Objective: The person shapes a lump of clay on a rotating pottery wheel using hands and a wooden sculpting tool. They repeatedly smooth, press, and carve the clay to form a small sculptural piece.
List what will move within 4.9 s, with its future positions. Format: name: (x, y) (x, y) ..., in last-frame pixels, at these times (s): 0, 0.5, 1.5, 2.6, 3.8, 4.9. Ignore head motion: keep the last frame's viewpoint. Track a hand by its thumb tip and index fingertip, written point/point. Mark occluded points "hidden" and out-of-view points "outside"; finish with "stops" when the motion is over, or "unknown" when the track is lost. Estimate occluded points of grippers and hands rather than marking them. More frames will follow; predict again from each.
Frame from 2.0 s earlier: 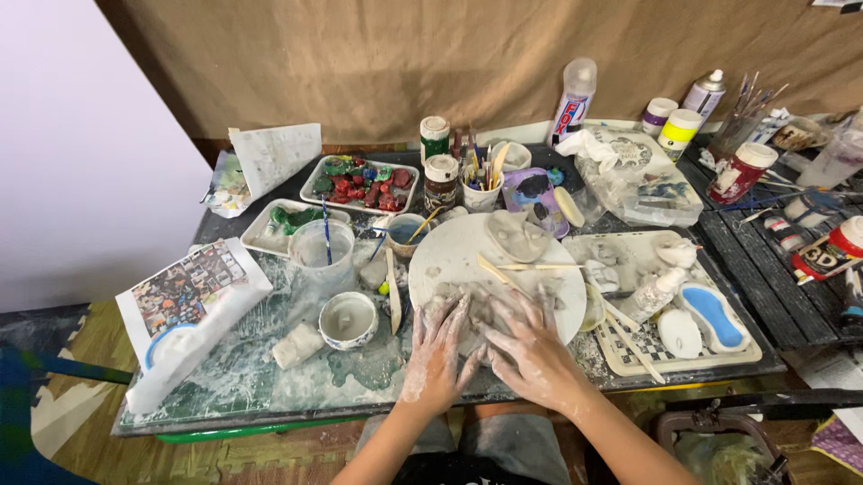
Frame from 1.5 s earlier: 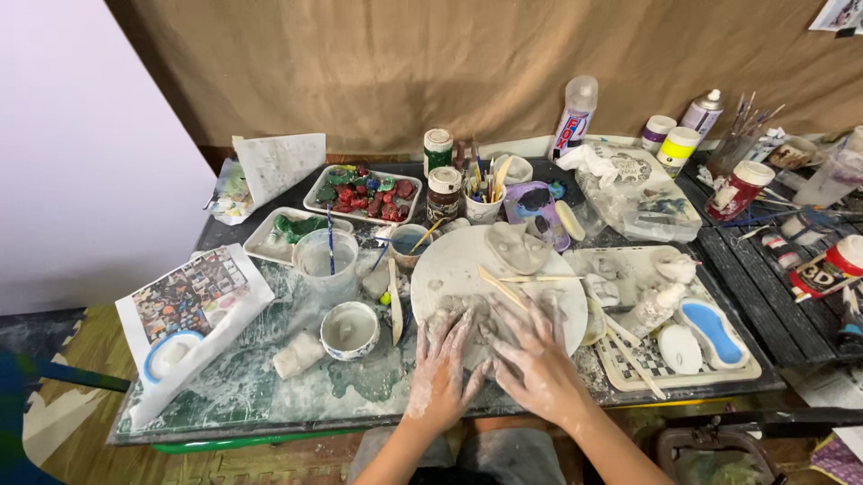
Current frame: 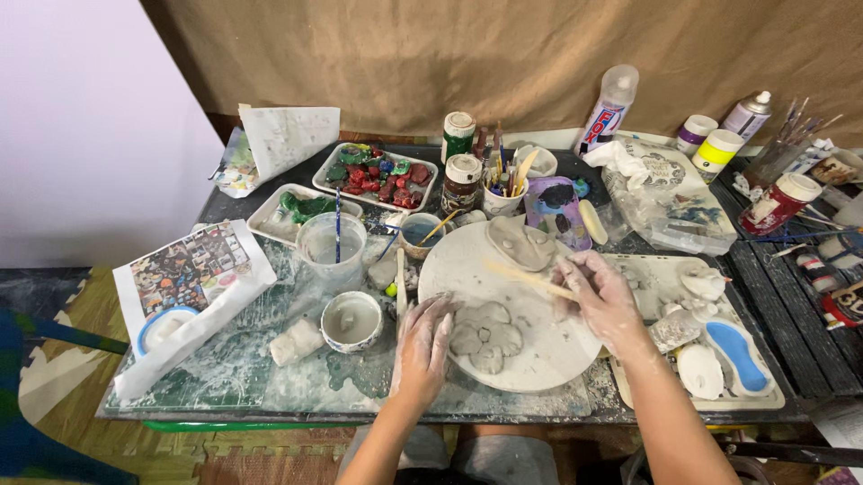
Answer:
flat wooden sculpting tool: (533, 280) (574, 318) (646, 374) (601, 403) (634, 400) (638, 329)
flower-shaped grey clay piece: (483, 334) (481, 332) (512, 343) (565, 328) (559, 336) (539, 344)
left hand: (446, 322)/(448, 301) (444, 339)/(436, 309) (450, 349)/(441, 311) (522, 374)/(513, 334) (524, 383)/(550, 333) (517, 362)/(509, 290)
right hand: (563, 269)/(557, 272) (607, 291)/(609, 301) (644, 369)/(631, 356) (589, 399)/(587, 384) (613, 393)/(609, 381) (645, 323)/(645, 307)

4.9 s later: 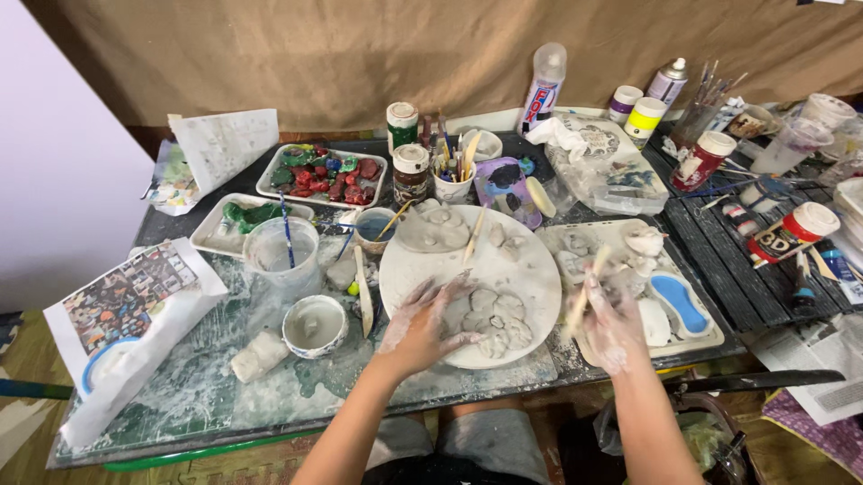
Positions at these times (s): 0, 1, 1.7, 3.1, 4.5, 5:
flat wooden sculpting tool: (585, 292) (553, 302) (534, 286) (567, 295) (526, 290) (517, 276)
flower-shaped grey clay piece: (495, 321) (483, 322) (481, 326) (479, 327) (468, 328) (468, 328)
left hand: (477, 341)/(461, 273) (474, 366)/(466, 283) (474, 368)/(469, 287) (469, 368)/(469, 286) (452, 320)/(438, 274) (451, 320)/(439, 269)
right hand: (590, 286)/(589, 271) (537, 305)/(535, 306) (516, 290)/(515, 294) (542, 292)/(542, 297) (510, 291)/(514, 300) (496, 276)/(502, 287)

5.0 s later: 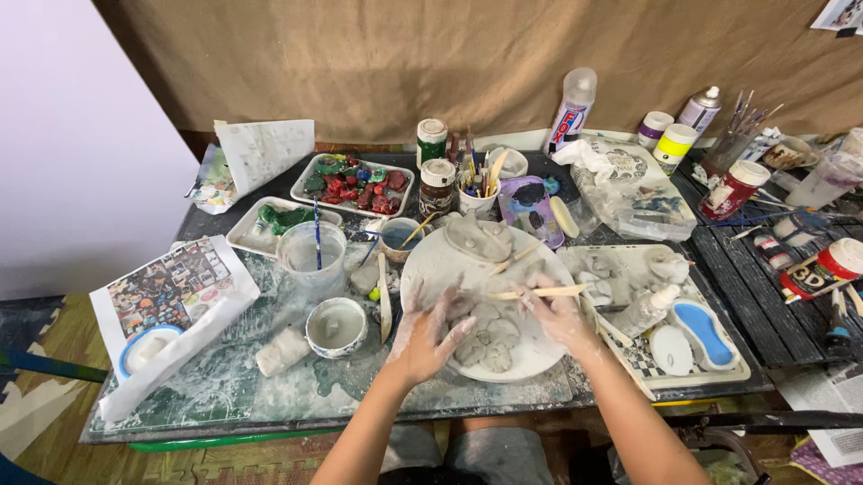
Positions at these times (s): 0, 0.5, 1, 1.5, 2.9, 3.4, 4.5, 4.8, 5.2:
flat wooden sculpting tool: (538, 292) (537, 308) (528, 302) (536, 302) (579, 299) (540, 323) (534, 333) (532, 322) (544, 313)
left hand: (472, 330)/(463, 280) (474, 334)/(465, 283) (474, 329)/(464, 275) (475, 334)/(462, 277) (490, 369)/(495, 303) (476, 346)/(463, 293) (461, 329)/(460, 285) (463, 325)/(463, 285) (459, 320)/(462, 283)
right hand: (517, 291)/(523, 302) (516, 304)/(525, 311) (511, 298)/(518, 303) (517, 298)/(521, 300) (556, 290)/(558, 299) (522, 321)/(522, 323) (521, 334)/(517, 331) (523, 324)/(518, 320) (520, 316)/(524, 319)

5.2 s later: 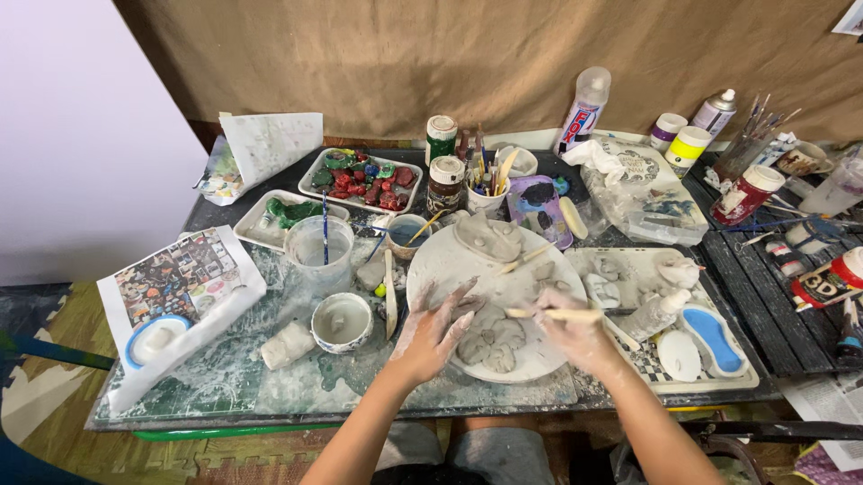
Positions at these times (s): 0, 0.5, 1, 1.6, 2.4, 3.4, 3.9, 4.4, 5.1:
flat wooden sculpting tool: (554, 314) (568, 289) (537, 290) (485, 275) (608, 310) (495, 280) (492, 290) (493, 285) (553, 334)
flower-shaped grey clay piece: (491, 338) (491, 338) (465, 325) (450, 311) (518, 341) (468, 326) (465, 325) (465, 325) (491, 339)
left hand: (469, 318)/(473, 280) (456, 315)/(452, 277) (431, 307)/(425, 278) (455, 332)/(441, 291) (429, 308)/(432, 293) (448, 337)/(439, 304) (446, 334)/(436, 297) (443, 330)/(439, 297) (435, 327)/(440, 299)
right hand: (530, 316)/(534, 319) (544, 293)/(544, 291) (523, 289)/(519, 288) (477, 282)/(475, 283) (596, 304)/(584, 298) (489, 294)/(479, 288) (491, 298)/(476, 291) (486, 294)/(477, 285) (548, 333)/(541, 326)

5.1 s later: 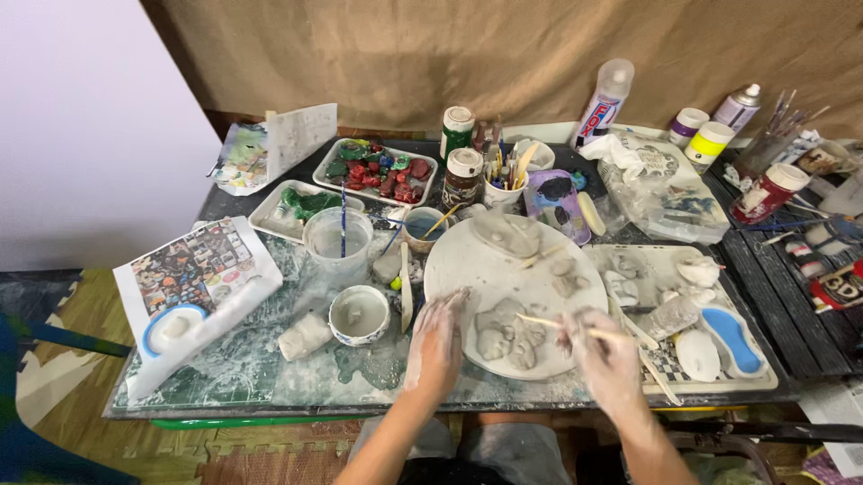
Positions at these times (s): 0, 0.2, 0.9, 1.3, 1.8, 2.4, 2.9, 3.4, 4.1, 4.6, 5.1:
flat wooden sculpting tool: (573, 329) (589, 380) (577, 403) (571, 409) (637, 406) (593, 411) (598, 411) (598, 409) (613, 406) (630, 370) (625, 387)
flower-shaped grey clay piece: (510, 333) (534, 332) (561, 326) (568, 321) (583, 328) stops
left hand: (452, 319)/(458, 292) (469, 328)/(467, 296) (504, 338)/(512, 314) (506, 340)/(513, 313) (536, 380)/(560, 331) (537, 393)/(564, 337) (546, 396)/(570, 327) (539, 397)/(569, 331) (536, 400)/(561, 323) (521, 395)/(556, 329) (510, 382)/(550, 337)
right hand: (568, 328)/(561, 321) (576, 377)/(576, 368) (558, 389)/(566, 386) (559, 402)/(563, 395) (625, 397)/(632, 394) (577, 400)/(583, 394) (580, 399)/(586, 395) (583, 402)/(588, 397) (601, 408)/(605, 401) (617, 376)/(613, 373) (615, 389)/(615, 382)

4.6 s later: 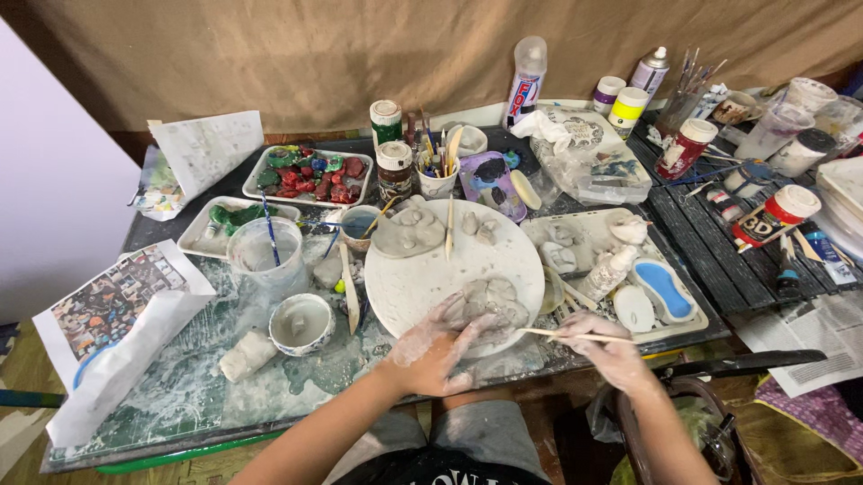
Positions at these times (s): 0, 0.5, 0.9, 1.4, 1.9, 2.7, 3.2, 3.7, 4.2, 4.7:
flat wooden sculpting tool: (577, 335) (572, 353) (532, 373) (518, 372) (537, 383) (536, 385) (576, 381) (532, 385) (546, 391) (554, 361)
left hand: (470, 379)/(494, 309) (457, 369)/(487, 317) (459, 361)/(481, 301) (458, 360)/(478, 295) (458, 354)/(474, 290) (461, 377)/(493, 323) (472, 395)/(505, 338) (460, 389)/(484, 318) (456, 383)/(477, 307) (444, 368)/(473, 317)
right hand: (566, 343)/(562, 341) (564, 356)/(563, 350) (516, 368)/(526, 369) (512, 382)/(517, 375) (524, 384)/(525, 381) (528, 388)/(527, 379) (564, 376)/(570, 369) (524, 392)/(523, 381) (537, 397)/(532, 383) (548, 373)/(544, 363)

